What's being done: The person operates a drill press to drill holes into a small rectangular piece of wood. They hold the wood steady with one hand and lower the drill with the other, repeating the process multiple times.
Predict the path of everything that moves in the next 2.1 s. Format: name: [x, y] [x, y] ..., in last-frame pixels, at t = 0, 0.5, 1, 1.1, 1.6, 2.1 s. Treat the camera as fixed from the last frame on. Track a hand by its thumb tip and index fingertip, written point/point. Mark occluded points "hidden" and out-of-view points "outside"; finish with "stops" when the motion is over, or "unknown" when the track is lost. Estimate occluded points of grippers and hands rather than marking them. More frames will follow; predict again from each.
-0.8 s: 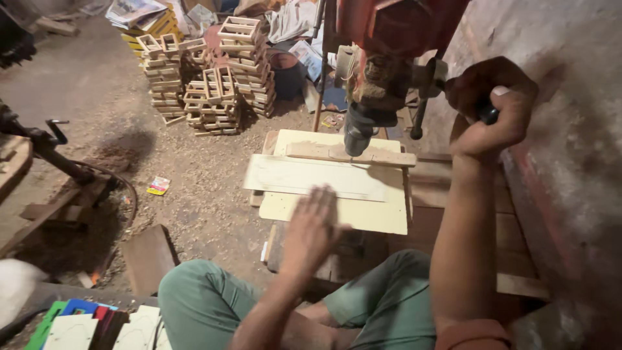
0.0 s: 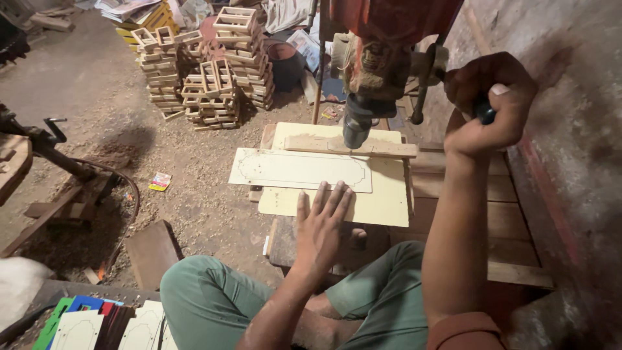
black drill press feed handle: [466, 95] [456, 105] [445, 118] [445, 119] [494, 51] [494, 51]
left hand: [364, 231]/[347, 189] [360, 231]/[347, 188] [358, 230]/[344, 186] [359, 230]/[344, 186] [267, 225]/[247, 210] [287, 225]/[270, 231]
right hand: [502, 86]/[466, 87] [481, 113]/[458, 105] [457, 136]/[447, 125] [455, 139]/[448, 127] [430, 253]/[430, 222] [350, 284]/[337, 279]

